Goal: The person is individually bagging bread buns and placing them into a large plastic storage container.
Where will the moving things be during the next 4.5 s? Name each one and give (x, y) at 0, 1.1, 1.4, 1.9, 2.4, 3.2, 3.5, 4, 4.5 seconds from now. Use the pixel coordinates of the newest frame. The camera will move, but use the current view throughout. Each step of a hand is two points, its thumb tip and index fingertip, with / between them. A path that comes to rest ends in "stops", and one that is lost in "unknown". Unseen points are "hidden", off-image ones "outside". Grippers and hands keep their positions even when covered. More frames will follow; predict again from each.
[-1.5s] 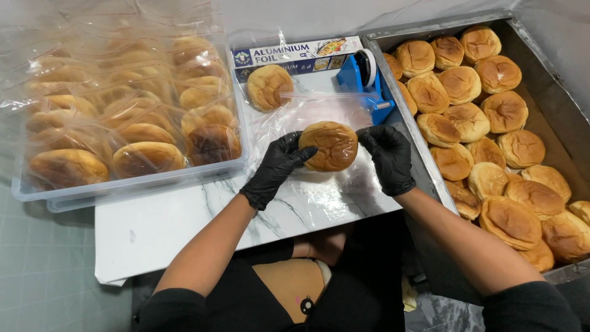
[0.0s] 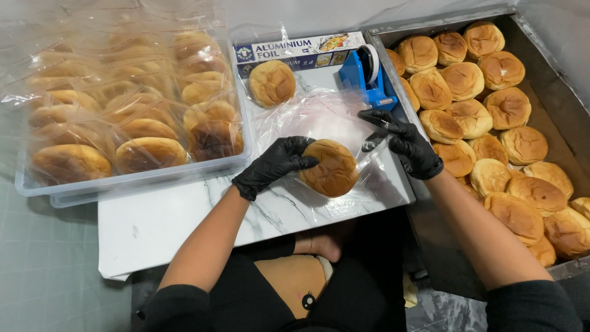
golden bun in a clear zip bag: (329, 168) (322, 136) (317, 130) (326, 139) (334, 143) (363, 109) (294, 84) (270, 92) (264, 81)
pale bun in a clear zip bag: (272, 83) (272, 83) (272, 83) (272, 83) (272, 83) (272, 83) (272, 83) (266, 74) (259, 65)
left hand: (322, 164)/(324, 146) (312, 138)/(304, 118) (307, 134)/(298, 115) (317, 140)/(308, 118) (322, 139)/(314, 127) (314, 158)/(304, 126) (312, 164)/(303, 129) (308, 157)/(295, 122) (308, 156)/(293, 123)
right hand: (382, 139)/(366, 128) (355, 138)/(355, 135) (338, 157)/(338, 157) (345, 133)/(339, 122) (364, 122)/(354, 128) (387, 103)/(392, 97) (310, 70)/(314, 63) (261, 84)/(295, 66) (260, 74)/(269, 52)

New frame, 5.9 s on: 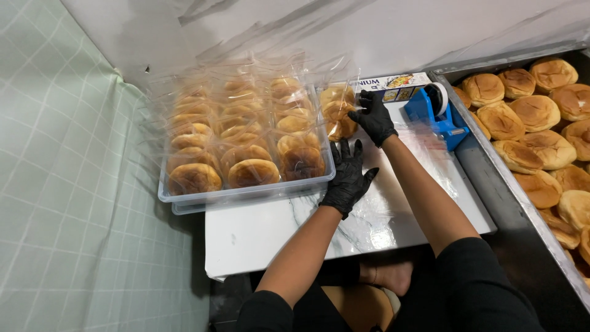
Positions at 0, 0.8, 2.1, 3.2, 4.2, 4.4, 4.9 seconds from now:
clear plastic zip bag: hidden (403, 174) (407, 180) (407, 182) (415, 198) (413, 193) (411, 160)
left hand: (375, 167)/(359, 142) (383, 173)/(381, 150) (401, 166)/(397, 145) (393, 165)/(387, 155) (417, 183)/(412, 163) (405, 175)/(399, 164) (382, 146)/(375, 152)
right hand: (346, 111)/(362, 92) (413, 171)/(408, 157) (419, 155)/(418, 149) (420, 165)/(421, 145) (411, 171)/(412, 161) (419, 155)/(420, 153) (437, 149)/(441, 136)

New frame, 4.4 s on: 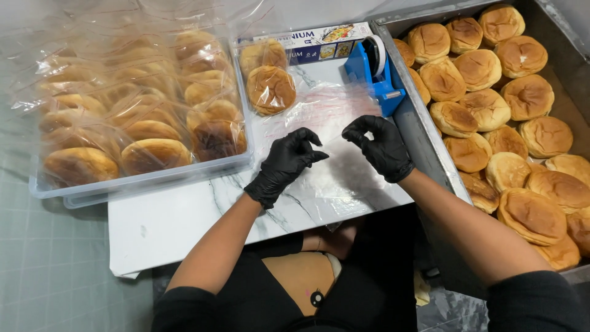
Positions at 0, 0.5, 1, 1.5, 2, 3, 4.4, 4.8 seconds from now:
round golden-brown bun: (559, 191) (559, 191) (559, 191) (559, 191) (559, 191) (559, 191) (558, 184) (587, 122)
clear plastic zip bag: (336, 175) (326, 141) (330, 152) (327, 159) (327, 168) (330, 178) (323, 175) (324, 175)
left hand: (327, 155)/(320, 143) (292, 126)/(282, 133) (324, 154)/(318, 129) (318, 142)/(312, 113) (311, 128)/(312, 130) (307, 147)/(317, 143) (307, 138)/(312, 151) (305, 137)/(313, 148)
right hand: (341, 132)/(343, 129) (354, 128)/(357, 111) (355, 123)/(341, 118) (341, 135)/(344, 121) (339, 134)/(344, 131) (354, 121)/(345, 128) (537, 177)/(576, 167) (579, 114)/outside

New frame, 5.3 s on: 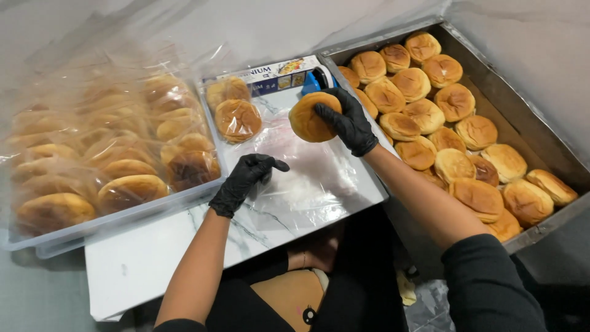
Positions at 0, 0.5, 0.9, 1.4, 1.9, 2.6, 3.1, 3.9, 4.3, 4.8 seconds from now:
round golden-brown bun: (315, 117) (298, 141) (295, 140) (297, 154) (300, 158) (298, 162) (294, 172) (279, 171) (280, 168) (282, 164)
clear plastic zip bag: (297, 194) (301, 192) (297, 180) (298, 176) (298, 169) (298, 161) (293, 160) (285, 154) (286, 148) (288, 149)
left hand: (277, 158)/(279, 163) (287, 168)/(293, 173) (277, 153)/(283, 158) (277, 153)/(274, 152) (262, 139)/(269, 135) (294, 168)/(293, 150) (284, 153)/(290, 141) (265, 140)/(280, 131) (255, 136)/(272, 127) (264, 137)/(278, 128)
right hand: (308, 104)/(312, 92) (300, 136)/(297, 107) (301, 141)/(292, 117) (298, 145)/(290, 121) (296, 142)/(289, 131) (304, 133)/(303, 126) (303, 132)/(298, 132) (307, 135)/(302, 123) (312, 124)/(306, 99) (326, 108)/(327, 91)

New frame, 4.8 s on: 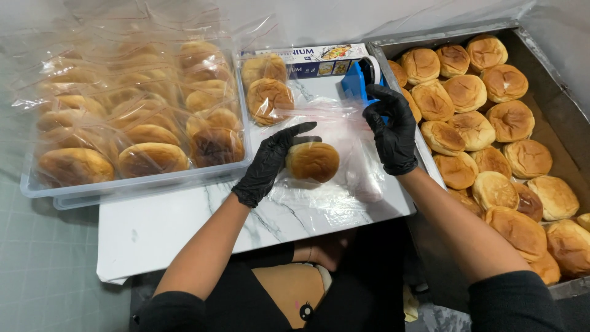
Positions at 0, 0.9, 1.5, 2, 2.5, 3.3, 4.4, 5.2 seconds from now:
round golden-brown bun: (313, 161) (317, 148) (320, 152) (316, 159) (337, 141) (339, 143) (317, 144) (349, 119)
clear plastic zip bag: (320, 146) (320, 136) (320, 140) (319, 143) (338, 128) (339, 129) (314, 130) (349, 103)
left hand: (297, 128)/(313, 121) (285, 125)/(303, 110) (287, 126)/(307, 115) (291, 127)/(308, 115) (316, 153)/(307, 133) (321, 148)/(321, 129) (313, 151)/(312, 125) (297, 143)/(292, 112)
right hand: (371, 108)/(376, 88) (340, 125)/(338, 121) (356, 118)/(352, 120) (335, 136)/(323, 131) (350, 122)/(337, 124) (363, 107)/(341, 119) (323, 156)/(321, 115) (379, 107)/(368, 108)

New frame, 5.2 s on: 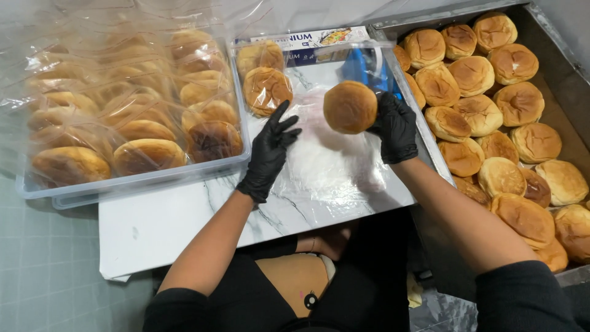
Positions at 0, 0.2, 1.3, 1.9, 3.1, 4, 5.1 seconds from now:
round golden-brown bun: (350, 107) (353, 104) (313, 122) (327, 120) (268, 82) (267, 88) (267, 88)
clear plastic zip bag: (350, 90) (356, 88) (306, 105) (328, 108) (265, 65) (265, 72) (265, 72)
left hand: (296, 134)/(291, 102) (314, 142)/(315, 117) (308, 130)/(303, 109) (336, 173)/(307, 112) (301, 133)/(286, 109) (300, 129)/(277, 97) (306, 138)/(286, 106)
right hand: (382, 94)/(370, 95) (381, 96)/(368, 96) (349, 119)/(363, 82) (311, 152)/(333, 102) (270, 82)/(280, 66) (282, 56)/(291, 59) (341, 166)/(339, 141)

